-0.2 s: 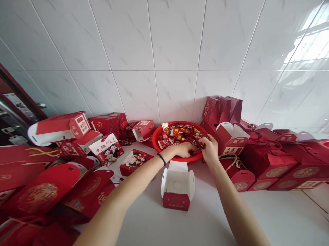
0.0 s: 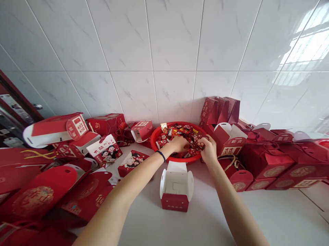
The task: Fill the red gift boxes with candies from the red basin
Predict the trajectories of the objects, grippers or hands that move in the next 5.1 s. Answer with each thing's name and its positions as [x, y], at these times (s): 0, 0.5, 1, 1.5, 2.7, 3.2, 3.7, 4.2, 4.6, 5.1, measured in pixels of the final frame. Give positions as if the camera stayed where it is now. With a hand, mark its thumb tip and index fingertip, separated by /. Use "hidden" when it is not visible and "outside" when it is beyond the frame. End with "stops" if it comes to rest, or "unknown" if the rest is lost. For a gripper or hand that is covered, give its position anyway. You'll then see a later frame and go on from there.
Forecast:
left hand: [185, 151]/[187, 152] [183, 147]/[184, 147] [185, 150]/[184, 146] [185, 145]/[183, 146] [186, 157]/[192, 158] [188, 151]/[190, 153] [180, 133]/[179, 138] unknown
right hand: [199, 140]/[202, 139] [199, 137]/[199, 136] [199, 137]/[199, 136] [199, 135]/[199, 135] [201, 133]/[201, 133] [201, 133]/[201, 133] [200, 133]/[202, 134] [199, 133]/[202, 134] [199, 133]/[201, 133] [199, 134]/[199, 130]

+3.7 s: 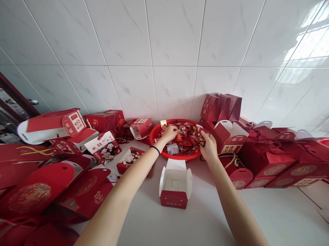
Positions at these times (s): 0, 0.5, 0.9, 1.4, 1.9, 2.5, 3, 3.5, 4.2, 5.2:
handful of red-wrapped candies: [199, 137] [198, 137] [199, 138] [199, 138] [200, 138] [194, 139] [182, 146] [182, 152] [180, 155] [180, 159]
right hand: [200, 131]/[201, 131] [199, 130]/[202, 131] [199, 131]/[201, 130] [199, 131]/[199, 127] [197, 132]/[198, 131] [194, 131]/[193, 130] [190, 139]/[190, 137] [183, 146]/[185, 147] [184, 145]/[184, 147] [182, 149]/[179, 149]

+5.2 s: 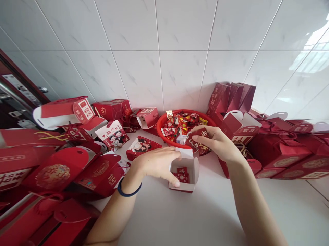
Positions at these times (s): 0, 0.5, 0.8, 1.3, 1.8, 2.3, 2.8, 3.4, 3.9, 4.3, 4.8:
red gift box with rounded flaps: [184, 174] [184, 176] [183, 176] [182, 176] [182, 177] [182, 178] [182, 177] [185, 186] [188, 174] stops
handful of red-wrapped candies: [199, 142] [187, 167] [186, 165] [184, 170] [183, 178] [180, 177] [180, 185] [180, 185] [180, 185] [180, 185] hidden
left hand: [178, 186]/[179, 164] [174, 191]/[184, 155] [175, 191]/[188, 153] [171, 185]/[176, 159] [168, 183]/[174, 157] [169, 182]/[175, 157] [170, 181]/[173, 161] [166, 168]/[180, 166] [183, 165]/[185, 156] [177, 168]/[178, 159] [180, 171]/[182, 157]
right hand: [192, 137]/[189, 137] [184, 163]/[188, 170] [187, 146]/[181, 151] [183, 152]/[181, 156] [184, 167]/[188, 174] [184, 174]/[181, 176] [190, 161]/[189, 158] [201, 188]/[208, 188] [202, 168]/[208, 167] [201, 175]/[198, 168] [196, 178]/[192, 170]

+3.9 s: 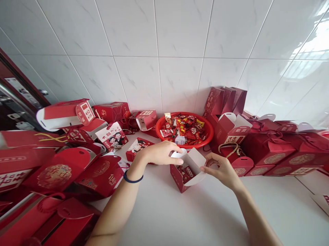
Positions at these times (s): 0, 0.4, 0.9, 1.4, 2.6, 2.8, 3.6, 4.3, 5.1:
red gift box with rounded flaps: [187, 172] [185, 173] [185, 174] [185, 175] [201, 179] [246, 162] [275, 144] [298, 145] [298, 147]
left hand: [181, 163]/[183, 155] [176, 167]/[177, 158] [178, 169]/[180, 157] [188, 164]/[177, 167] [201, 169]/[197, 168] [214, 156]/[216, 149] [222, 163]/[220, 166] [251, 161]/[256, 153] [242, 159]/[244, 149]
right hand: [199, 166]/[204, 165] [198, 172]/[195, 166] [194, 175]/[190, 168] [190, 168]/[191, 157] [198, 184]/[200, 164] [245, 168]/[254, 149] [274, 143]/[293, 129] [299, 143]/[328, 130] [298, 145]/outside

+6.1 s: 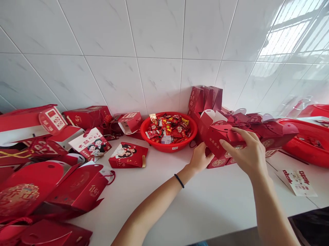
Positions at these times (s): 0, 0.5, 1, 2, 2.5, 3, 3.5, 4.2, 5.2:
small red gift box with ribbon and double-happiness label: [130, 123] [130, 123] [130, 123] [130, 123] [130, 123] [130, 123] [129, 121] [184, 169] [174, 174]
left hand: [213, 152]/[213, 147] [210, 154]/[204, 144] [217, 162]/[207, 145] [211, 163]/[209, 150] [144, 143]/[146, 141] [141, 140]/[139, 135] [130, 122]/[134, 123] [174, 165]/[170, 170] [176, 185]/[164, 159]
right hand: [221, 139]/[230, 128] [213, 140]/[227, 129] [218, 147]/[233, 136] [217, 160]/[219, 164] [212, 165]/[212, 167] [211, 166]/[211, 168] [211, 166]/[211, 169] [198, 163]/[194, 153] [185, 185]/[184, 160]

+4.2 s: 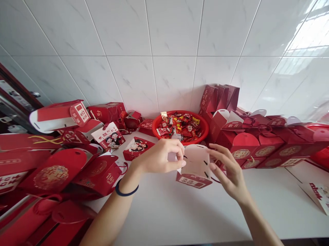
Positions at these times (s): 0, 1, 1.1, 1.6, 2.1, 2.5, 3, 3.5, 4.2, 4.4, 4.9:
small red gift box with ribbon and double-happiness label: [194, 167] [183, 171] [182, 172] [182, 168] [180, 166] stops
red and yellow candy packet: hidden hidden hidden hidden hidden hidden hidden [196, 118] [202, 117] stops
left hand: [185, 162]/[181, 167] [185, 182]/[173, 156] [181, 175]/[170, 159] [176, 163]/[179, 148] [176, 135]/[176, 134] [178, 141]/[179, 134] [176, 124]/[179, 123] [182, 126]/[184, 121] [182, 137]/[187, 137] [182, 140]/[188, 134] [182, 140]/[187, 135]
right hand: [209, 163]/[205, 152] [194, 184]/[193, 159] [193, 183]/[191, 157] [193, 175]/[193, 149] [187, 130]/[187, 127] [188, 121]/[189, 121] [193, 120]/[194, 119] [193, 120]/[196, 119] [201, 116]/[199, 117] stops

